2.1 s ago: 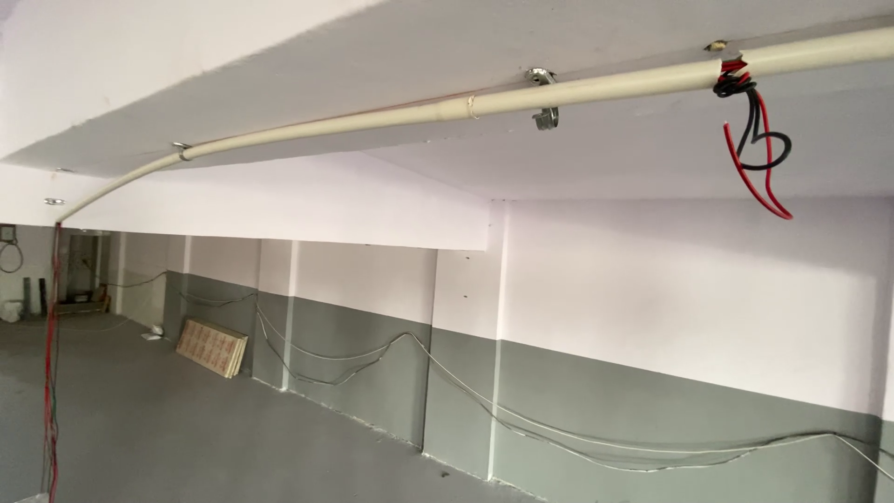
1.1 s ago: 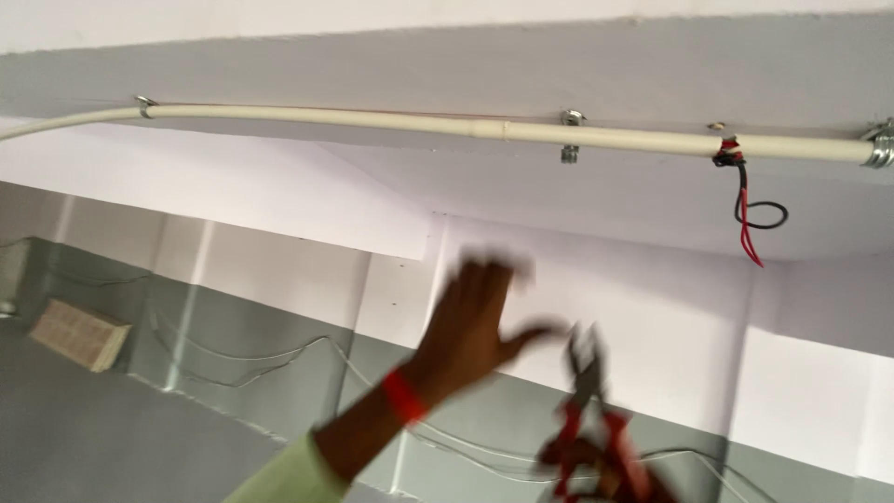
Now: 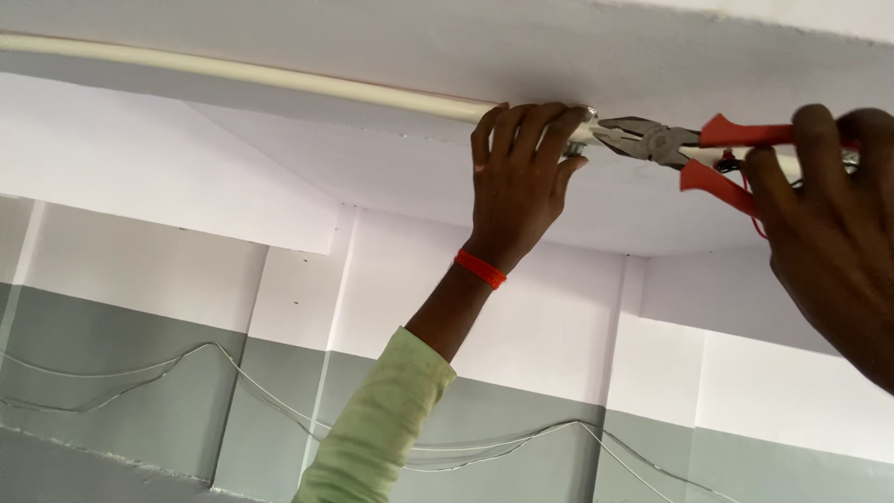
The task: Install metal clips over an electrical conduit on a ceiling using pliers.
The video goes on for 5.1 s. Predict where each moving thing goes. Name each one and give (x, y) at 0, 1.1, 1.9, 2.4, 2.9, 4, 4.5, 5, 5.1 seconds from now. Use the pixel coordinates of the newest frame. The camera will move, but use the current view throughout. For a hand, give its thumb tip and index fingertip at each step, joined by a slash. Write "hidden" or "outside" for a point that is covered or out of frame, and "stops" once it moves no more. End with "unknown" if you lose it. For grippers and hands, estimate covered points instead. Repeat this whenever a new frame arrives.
red-handled pliers: (691, 151) (686, 120) (743, 121) (737, 230) (717, 235) (782, 332) outside outside outside
silver metal clip: (573, 149) (573, 149) (573, 149) (568, 169) (571, 163) hidden hidden hidden hidden
cream PVC conduit pipe: (510, 117) (519, 115) (511, 116) (506, 126) (512, 130) (527, 153) hidden hidden hidden
left hand: (589, 154)/(583, 106) (596, 153)/(591, 100) (592, 162)/(577, 68) (582, 174)/(577, 112) (582, 172)/(582, 119) (576, 197)/(593, 147) (474, 442)/(501, 428) outside outside
right hand: (790, 199)/(778, 151) (784, 132)/(765, 91) (835, 171)/(832, 144) (808, 302)/(817, 265) (774, 296)/(783, 268) (803, 391)/(814, 353) unknown

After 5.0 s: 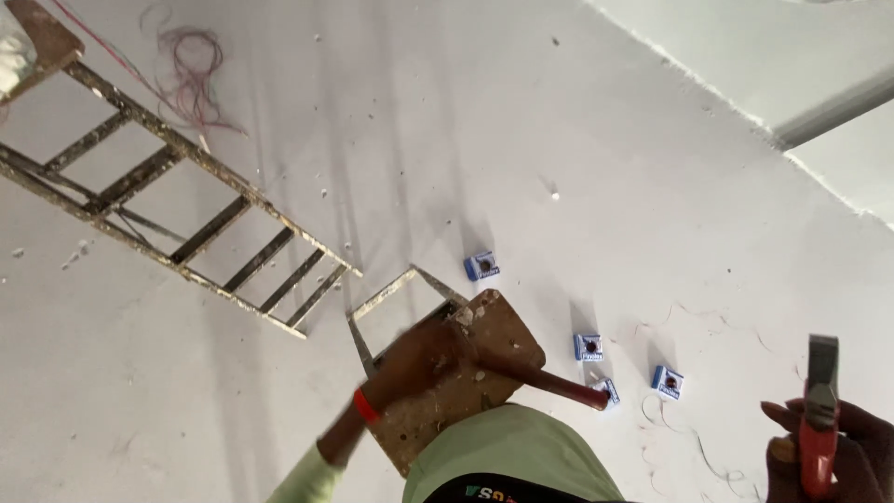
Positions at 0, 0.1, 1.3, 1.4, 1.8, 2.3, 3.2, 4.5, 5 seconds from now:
red-handled pliers: (820, 412) (780, 390) (673, 300) (727, 266) hidden hidden hidden hidden hidden
left hand: (456, 364)/(466, 355) (467, 408)/(481, 392) (487, 312)/(492, 308) (506, 255)/(509, 254) unknown
right hand: (811, 411)/(827, 395) (746, 406)/(761, 391) (683, 343)/(649, 302) (743, 323)/(691, 273) unknown

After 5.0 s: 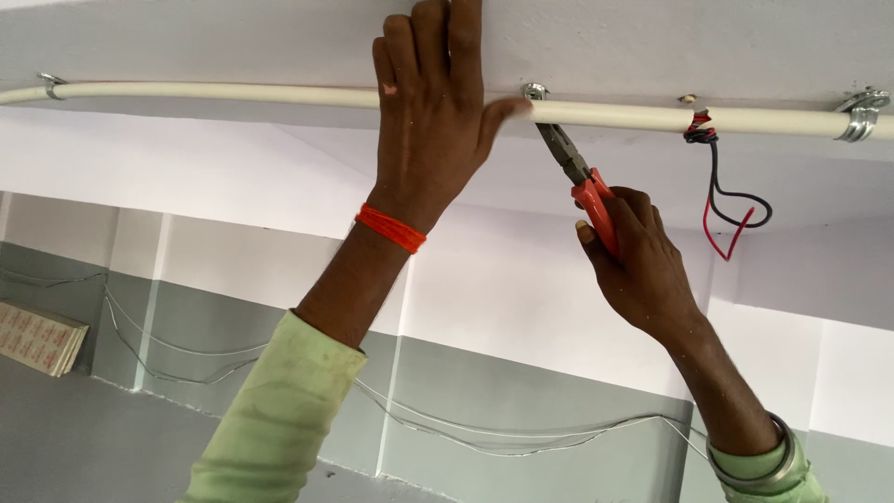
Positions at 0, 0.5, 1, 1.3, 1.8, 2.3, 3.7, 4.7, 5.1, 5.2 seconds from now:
red-handled pliers: (584, 183) (581, 177) (615, 226) (681, 217) (640, 140) (673, 115) (546, 184) (489, 174) (494, 171) (496, 167)
cream PVC conduit pipe: (454, 105) (449, 98) (443, 105) (445, 106) (436, 101) (443, 100) (450, 110) (435, 106) stops
left hand: (522, 113)/outside (499, 71)/outside (530, 111)/(498, 65) (489, 101)/(501, 69) (500, 99)/(486, 69) (502, 102)/(489, 85) (508, 123)/(503, 82) (474, 111)/(477, 71) stops
right hand: (581, 229)/(587, 197) (577, 223)/(586, 188) (649, 283)/(647, 224) (736, 278)/(725, 227) (657, 164)/(661, 176) (707, 147)/(709, 139) (598, 216)/(532, 219) (539, 203)/(465, 204) (547, 203)/(483, 212) (546, 204)/(489, 216)

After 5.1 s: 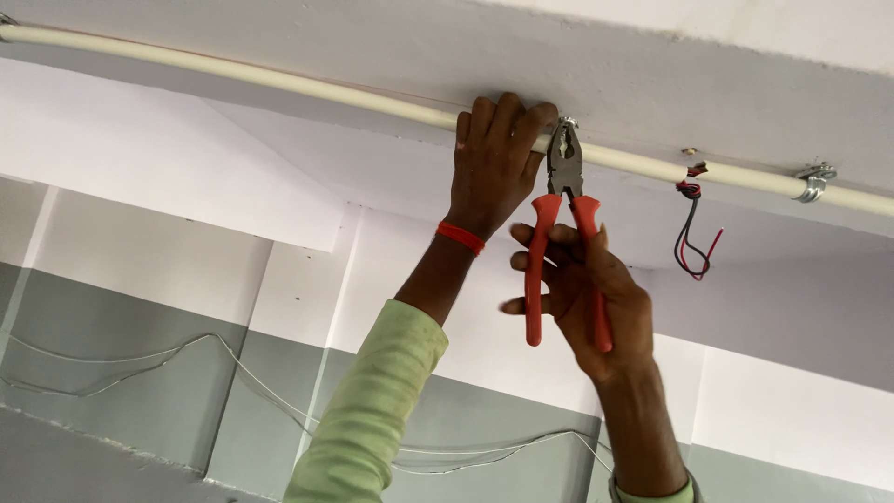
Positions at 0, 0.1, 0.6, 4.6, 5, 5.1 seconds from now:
red-handled pliers: (566, 200) (565, 197) (563, 206) hidden (667, 358) (683, 280)
cream PVC conduit pipe: (499, 133) (496, 130) (500, 132) (524, 142) (523, 149) (522, 149)
left hand: (529, 138)/(550, 109) (527, 137)/(549, 109) (535, 140)/(553, 114) (517, 163)/(577, 154) (568, 164)/(550, 153) (572, 179)/(550, 169)
right hand: (609, 234)/(549, 233) (605, 234)/(552, 237) (595, 245)/(538, 241) unknown

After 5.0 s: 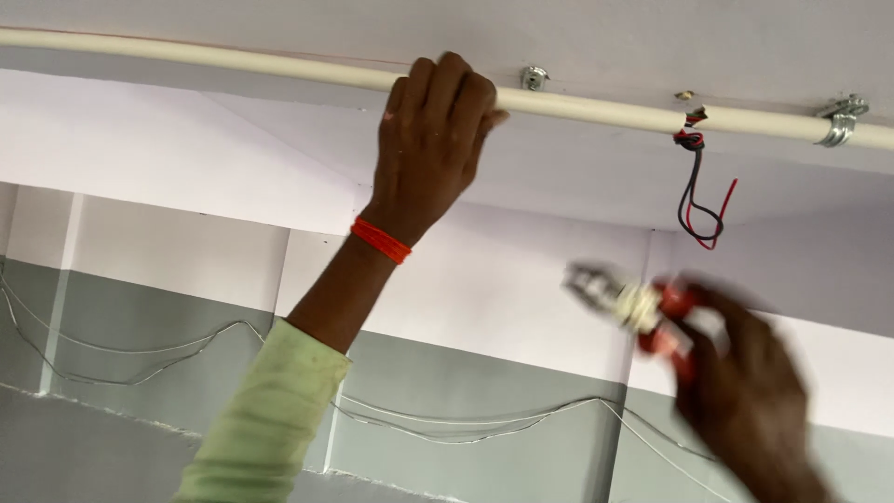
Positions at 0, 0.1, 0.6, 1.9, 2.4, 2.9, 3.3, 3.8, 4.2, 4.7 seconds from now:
red-handled pliers: (657, 316) (665, 225) (576, 191) outside outside outside outside outside outside outside
cream PVC conduit pipe: (454, 92) (452, 93) (459, 115) hidden hidden hidden hidden hidden hidden hidden
left hand: (510, 103)/(484, 92) (517, 120)/(486, 111) (485, 109)/(495, 46) outside unknown
right hand: (667, 342)/(669, 320) (680, 263)/(693, 222) (599, 228)/(575, 223) outside unknown

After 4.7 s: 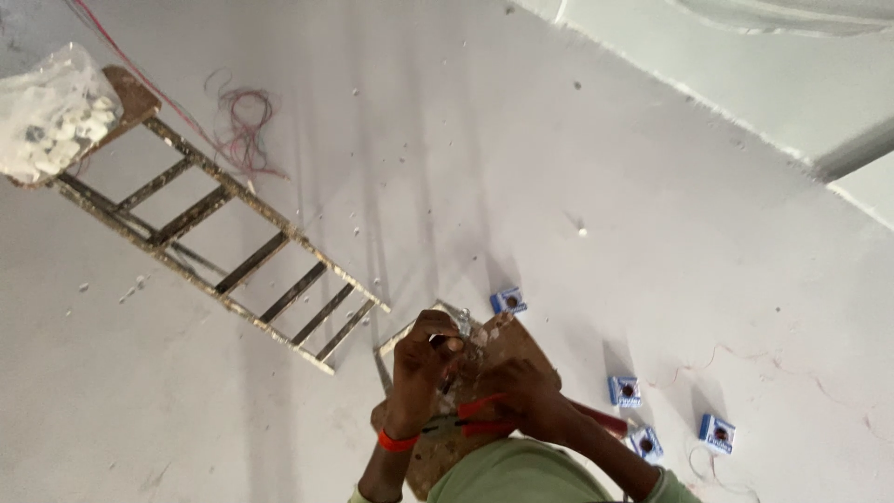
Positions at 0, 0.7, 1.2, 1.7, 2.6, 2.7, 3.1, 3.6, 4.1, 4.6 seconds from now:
silver metal clip: (462, 324) outside hidden hidden hidden hidden hidden hidden hidden hidden
left hand: (457, 340)/(457, 333) outside unknown
right hand: (497, 416)/(477, 399) outside unknown

